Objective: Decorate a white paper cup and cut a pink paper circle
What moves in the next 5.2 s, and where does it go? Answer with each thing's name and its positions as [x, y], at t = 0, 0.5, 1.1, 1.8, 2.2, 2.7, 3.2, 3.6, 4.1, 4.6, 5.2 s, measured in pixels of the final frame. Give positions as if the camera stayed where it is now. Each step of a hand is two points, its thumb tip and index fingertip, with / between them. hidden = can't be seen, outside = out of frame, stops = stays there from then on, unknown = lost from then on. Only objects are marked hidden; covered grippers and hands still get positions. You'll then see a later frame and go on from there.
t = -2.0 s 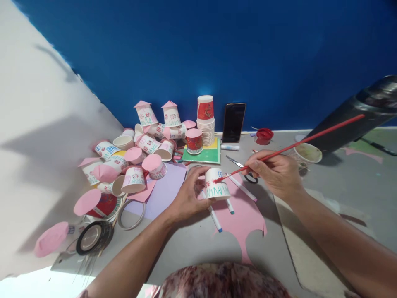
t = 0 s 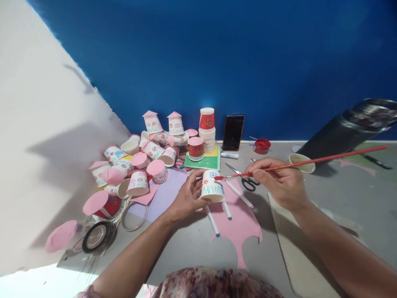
long red paintbrush: [298, 164] [300, 166] [303, 165] [307, 163] [307, 163] [307, 162] [303, 162] [300, 164] [297, 166] stops
right hand: [253, 169]/[248, 174] [249, 172]/[245, 178] [250, 173]/[248, 179] [253, 172]/[251, 178] [249, 175]/[248, 180] [250, 173]/[249, 179] [250, 172]/[249, 178] [250, 174]/[248, 180] [248, 176]/[246, 181] stops

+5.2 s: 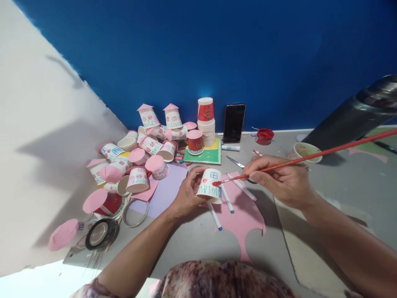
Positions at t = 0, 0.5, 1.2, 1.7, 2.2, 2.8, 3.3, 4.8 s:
long red paintbrush: [307, 158] [306, 159] [311, 157] [318, 153] [309, 156] [312, 154] [312, 155] [310, 157]

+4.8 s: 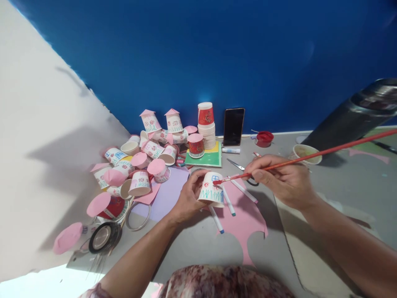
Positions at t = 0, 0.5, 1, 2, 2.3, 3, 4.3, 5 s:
decorated white paper cup: [212, 189] [206, 183] [203, 181] [219, 184] [213, 178] [211, 175] [207, 172] [212, 175]
long red paintbrush: [306, 158] [305, 150] [288, 165] [239, 190] [287, 183] [371, 111] [301, 117] [301, 117]
left hand: [221, 203]/[211, 175] [215, 196]/[205, 171] [212, 192]/[201, 168] [213, 199]/[212, 167] [210, 192]/[205, 165] [212, 188]/[202, 163] [209, 187]/[200, 161] [212, 191]/[206, 163]
right hand: [250, 169]/[248, 174] [257, 160]/[253, 166] [254, 157]/[250, 156] [230, 195]/[218, 164] [250, 159]/[241, 155] [304, 122]/[300, 131] [262, 143]/[263, 145] [248, 196]/[242, 165]

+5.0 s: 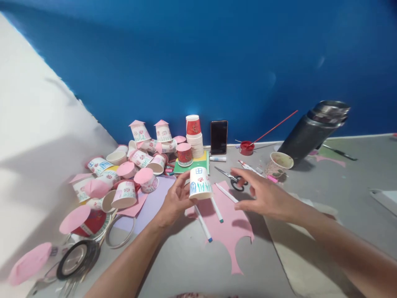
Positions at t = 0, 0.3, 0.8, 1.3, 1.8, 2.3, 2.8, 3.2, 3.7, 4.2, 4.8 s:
decorated white paper cup: [200, 183] [210, 193] [211, 195] [187, 174] [179, 171] [183, 176] [199, 189] [204, 192] [204, 192] [205, 193] [211, 200]
white marker with green end: [216, 207] [216, 207] [216, 207] [216, 207] [216, 207] [214, 208] [229, 186] [239, 187] [240, 189] [240, 187] [238, 194]
left hand: [200, 199]/[193, 171] [206, 206]/[202, 178] [203, 207]/[206, 179] [190, 184]/[176, 164] [182, 185]/[169, 165] [182, 189]/[171, 167] [190, 202]/[191, 177] [196, 204]/[196, 181] [196, 205]/[196, 180] [197, 206]/[198, 181] [205, 214]/[206, 187]
right hand: [234, 202]/[227, 173] [218, 210]/[208, 175] [220, 203]/[212, 176] [232, 188]/[235, 193] [224, 203]/[227, 207] [222, 206]/[217, 212] [231, 183]/[227, 188] [233, 186]/[233, 188] [232, 191]/[232, 192] [232, 188]/[232, 190] [230, 198]/[230, 201]

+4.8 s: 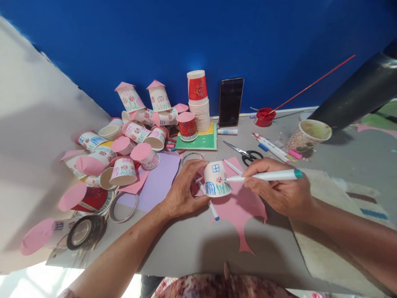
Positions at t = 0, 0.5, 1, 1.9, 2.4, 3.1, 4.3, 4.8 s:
right hand: [243, 178]/[243, 181] [240, 183]/[240, 187] [238, 185]/[237, 188] [238, 182]/[239, 185] [239, 181]/[239, 184] [237, 184]/[237, 187] [237, 185]/[237, 188] [237, 191]/[235, 192]

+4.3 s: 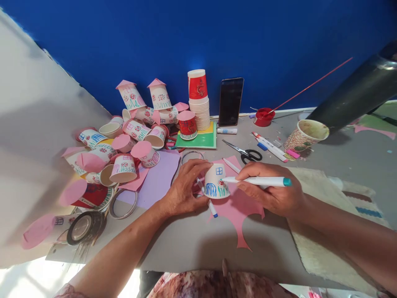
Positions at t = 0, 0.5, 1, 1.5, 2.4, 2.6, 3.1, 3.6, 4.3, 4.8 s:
white marker with green end: [257, 180] [251, 185] [259, 178] [256, 179] [253, 182] [257, 178] [253, 180] [255, 178] [263, 166] [238, 161]
left hand: [209, 193]/[213, 167] [209, 193]/[214, 166] [208, 191]/[212, 166] [209, 192]/[213, 167] [209, 192]/[213, 167] [208, 192]/[213, 167] [209, 193]/[214, 167] [209, 193]/[214, 167] [208, 190]/[211, 165] [211, 191]/[205, 160]
right hand: [236, 182]/[235, 184] [235, 187]/[233, 188] [237, 180]/[237, 184] [235, 180]/[236, 183] [235, 183]/[235, 185] [236, 179]/[237, 182] [234, 181]/[234, 183] [235, 179]/[235, 182] [244, 167]/[241, 166] [228, 197]/[227, 153]

